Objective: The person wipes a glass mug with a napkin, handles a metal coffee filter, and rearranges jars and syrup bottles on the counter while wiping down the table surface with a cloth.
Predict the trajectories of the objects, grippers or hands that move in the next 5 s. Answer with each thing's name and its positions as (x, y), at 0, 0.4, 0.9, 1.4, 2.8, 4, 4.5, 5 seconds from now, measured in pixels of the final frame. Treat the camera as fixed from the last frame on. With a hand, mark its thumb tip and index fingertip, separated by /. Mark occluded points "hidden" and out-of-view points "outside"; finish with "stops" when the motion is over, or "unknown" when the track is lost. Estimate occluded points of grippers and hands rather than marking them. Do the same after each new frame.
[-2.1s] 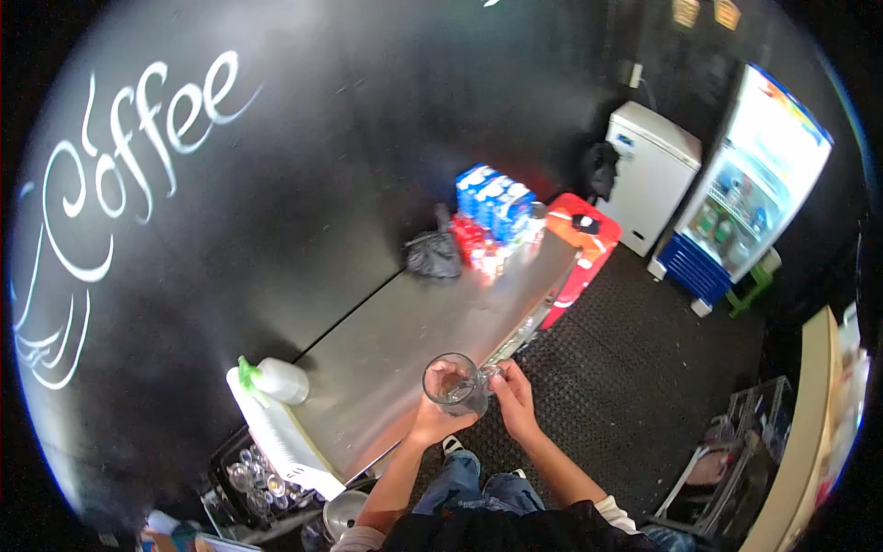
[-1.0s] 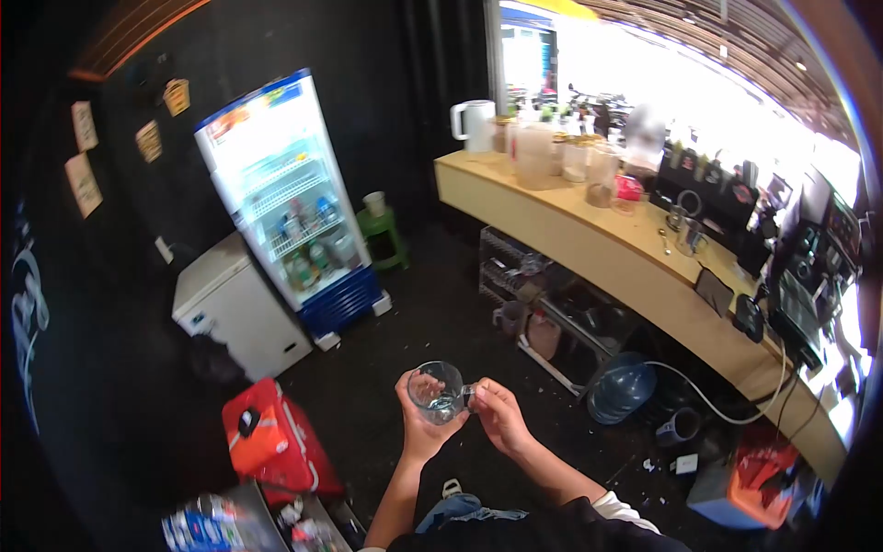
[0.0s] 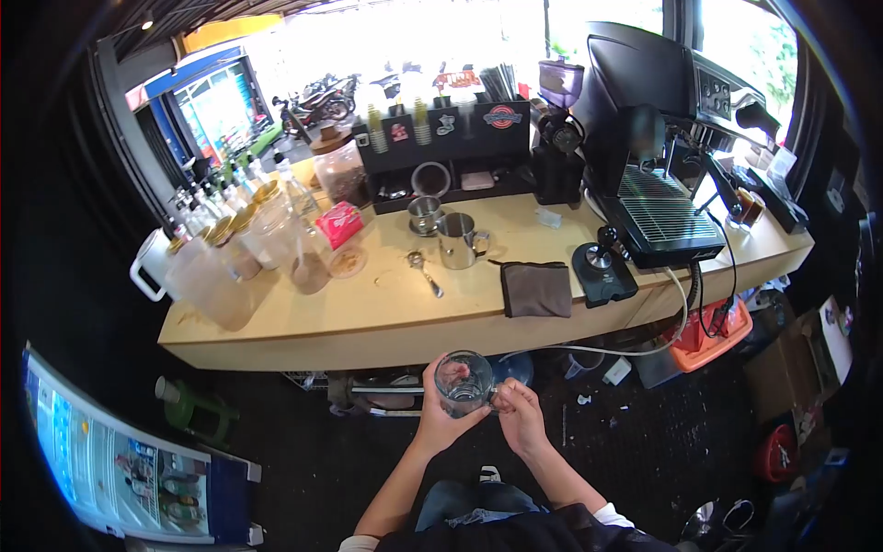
clear glass mug: (465, 382) (484, 300) (534, 215) (538, 208) (542, 223) (564, 218) (571, 243) (556, 224)
white paper napkin: (548, 217) (548, 217) (548, 217) (548, 217) (555, 193) (574, 208) (557, 196) (591, 205)
left hand: (488, 411)/(445, 356) (482, 335)/(449, 280) (514, 269)/(502, 243) (539, 235)/(538, 223) (524, 196)/(516, 216) (550, 204)/(533, 219) (559, 204)/(551, 223) (537, 201)/(530, 222)
right hand: (503, 388)/(509, 405) (522, 305)/(523, 324) (554, 219)/(555, 236) (549, 227)/(545, 237) (571, 203)/(555, 189) (590, 206)/(587, 184) (581, 197)/(570, 168) (605, 200)/(603, 178)

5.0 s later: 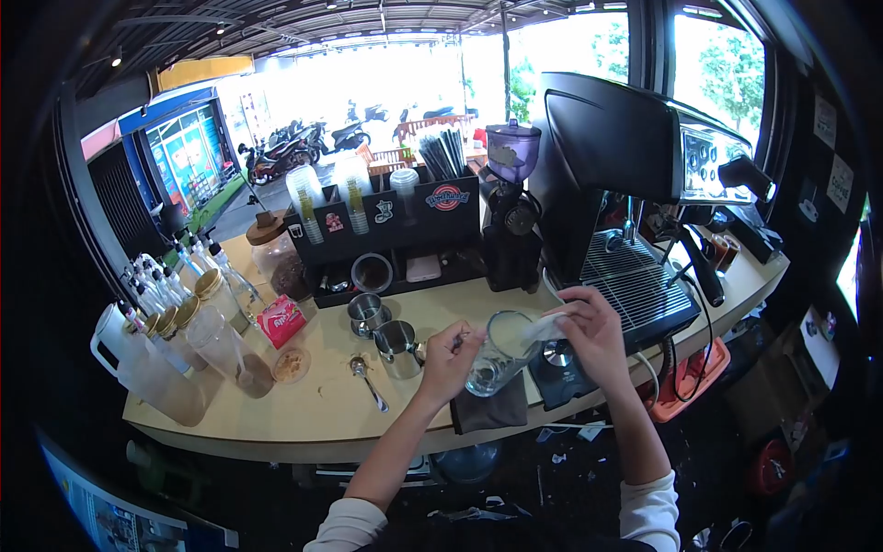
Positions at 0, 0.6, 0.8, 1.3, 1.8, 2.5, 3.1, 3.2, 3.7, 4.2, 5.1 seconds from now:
clear glass mug: (501, 352) (519, 340) (523, 363) (509, 360) (510, 362) (510, 354) (509, 361) (515, 365) (514, 370) (512, 308) (523, 318)
white paper napkin: (542, 328) (527, 336) (554, 348) (530, 334) (532, 357) (545, 345) (549, 330) (508, 338) (541, 330) (560, 374) (583, 330)
left hand: (477, 328)/(471, 350) (508, 336)/(500, 346) (506, 333)/(496, 345) (491, 315)/(492, 347) (503, 324)/(497, 346) (474, 320)/(466, 346) (475, 326)/(466, 352) (482, 327)/(472, 354) (485, 334)/(482, 359) (486, 290)/(487, 316) (495, 303)/(497, 323)
right hand: (560, 322)/(558, 294) (532, 329)/(545, 313) (552, 338)/(561, 319) (545, 359)/(536, 349) (539, 353)/(533, 334) (558, 343)/(553, 332) (565, 323)/(558, 306) (524, 343)/(512, 339) (546, 340)/(550, 325) (568, 376)/(569, 365) (591, 329)/(587, 323)

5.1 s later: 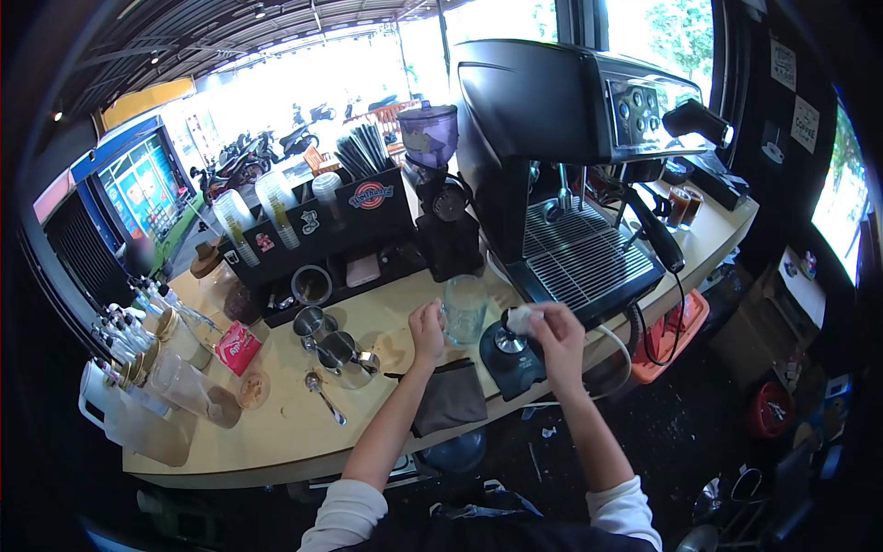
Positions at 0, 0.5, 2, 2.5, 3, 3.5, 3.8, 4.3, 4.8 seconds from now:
clear glass mug: (464, 309) (463, 352) (483, 382) (474, 385) (463, 345) (473, 339) (452, 313) (457, 297) (470, 291)
white paper napkin: (520, 320) (495, 320) (485, 348) (485, 342) (506, 333) (485, 350) (543, 335) (533, 356) (533, 354)
left hand: (432, 298)/(437, 319) (429, 304)/(429, 331) (469, 345)/(462, 370) (441, 325)/(449, 354) (432, 311)/(433, 341) (462, 316)/(449, 336) (421, 286)/(425, 314) (426, 281)/(434, 308) (447, 287)/(452, 305)
right hand: (532, 316)/(527, 309) (492, 316)/(478, 302) (493, 365)/(480, 346) (496, 354)/(473, 345) (525, 345)/(513, 325) (495, 357)/(477, 345) (560, 332)/(552, 323) (546, 353)/(552, 357) (533, 371)/(541, 355)

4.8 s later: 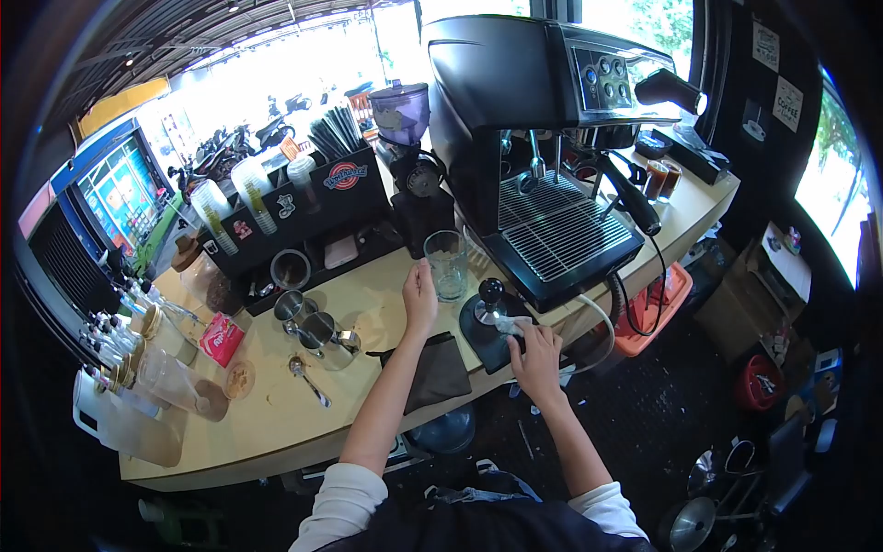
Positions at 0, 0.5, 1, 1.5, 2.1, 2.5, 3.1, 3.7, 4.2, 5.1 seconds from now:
metal coffee filter cup: (292, 309) (292, 309) (292, 309) (291, 308) (273, 297) (296, 316) (309, 324) stops
round metal filter lid: hidden hidden hidden hidden (276, 324) (276, 324) (276, 324) (290, 320) (266, 414) (385, 487)
left hand: (424, 261)/(430, 280) (390, 352)/(375, 329) (285, 352)/(267, 344) (305, 316)/(268, 296) (281, 308)/(244, 279) (302, 338)/(269, 281) (288, 327)/(268, 284) (304, 333)/(276, 302) (279, 435)/(244, 379) (353, 514)/(346, 500)
right hand: (514, 341)/(521, 325) (409, 373)/(405, 355) (347, 344)/(352, 341) (347, 343)/(356, 344) (348, 344)/(356, 343) (348, 344)/(357, 344) (348, 346)/(357, 345) (349, 347)/(357, 332) (327, 380)/(330, 383) (400, 486)/(400, 489)

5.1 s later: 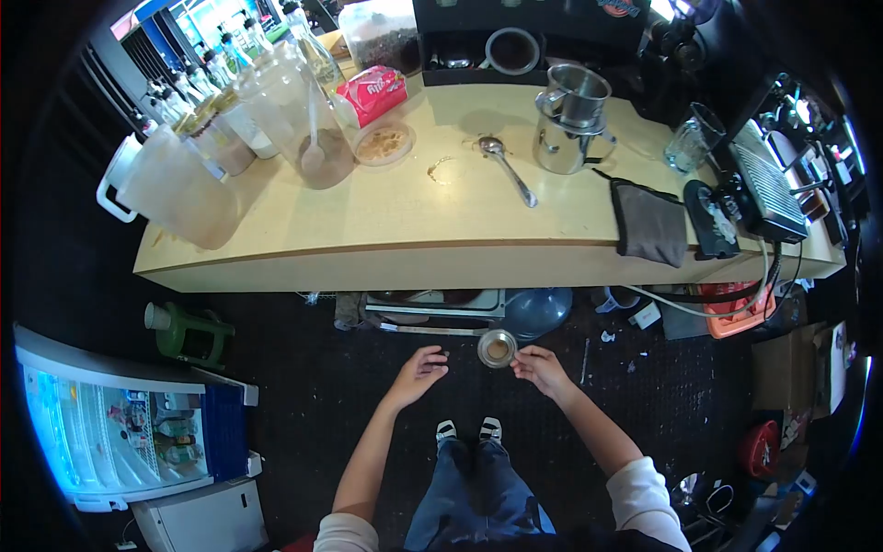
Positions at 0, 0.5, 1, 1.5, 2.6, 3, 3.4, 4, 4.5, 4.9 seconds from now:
metal coffee filter cup: (575, 95) (575, 95) (575, 95) (575, 95) (580, 94) (579, 96) (577, 98) (579, 95) (572, 110) (615, 75)
round metal filter lid: (497, 348) (483, 342) (468, 336) (454, 330) (608, 52) (590, 64) (586, 61) (589, 59) (579, 84) (622, 53)
stainless steel pitcher: (564, 142) (564, 142) (564, 142) (564, 142) (564, 142) (564, 142) (564, 142) (564, 142) (567, 145) (609, 105)
left hand: (445, 371)/(440, 349) (427, 349)/(427, 338) (426, 351)/(427, 340) (428, 366)/(425, 352) (562, 101)/(544, 83) (560, 107)/(550, 96) (559, 108)/(549, 96) (559, 108)/(549, 96) (591, 152)/(550, 91) (630, 114)/(592, 52)
right hand: (518, 352)/(516, 356) (470, 302)/(470, 293) (475, 306)/(474, 300) (470, 346)/(470, 350) (633, 88)/(634, 90) (626, 103)/(625, 97) (623, 103)/(621, 89) (625, 124)/(609, 81) (634, 152)/(635, 120) (643, 193)/(648, 179)

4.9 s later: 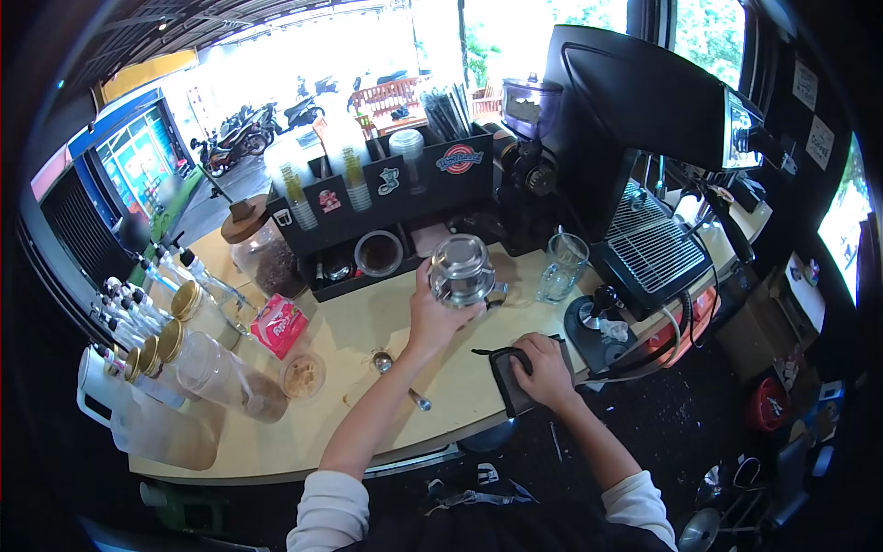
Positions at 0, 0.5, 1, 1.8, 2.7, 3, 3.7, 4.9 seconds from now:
metal coffee filter cup: (461, 275) (510, 241) stops
round metal filter lid: (459, 255) (511, 226) stops
stainless steel pitcher: (465, 299) (509, 267) stops
metal spoon: (399, 379) (399, 379) (399, 379) (488, 292) (500, 304) stops
dark gray folded cloth: (524, 377) (525, 376) (536, 373) (525, 380) (515, 382) (483, 349) (374, 355) (476, 334)
left hand: (483, 305)/(437, 256) (528, 271)/(486, 234) (478, 320)/(451, 278) (392, 350)/(375, 327) (478, 365)/(476, 340) (411, 358)/(401, 334) (310, 374)/(284, 345) (317, 418)/(277, 367)
right hand: (516, 361)/(517, 346) (519, 359)/(521, 348) (494, 362)/(492, 349) (507, 317)/(497, 298) (517, 370)/(518, 356) (475, 344)/(483, 306) (359, 377)/(349, 353) (447, 338)/(464, 311)

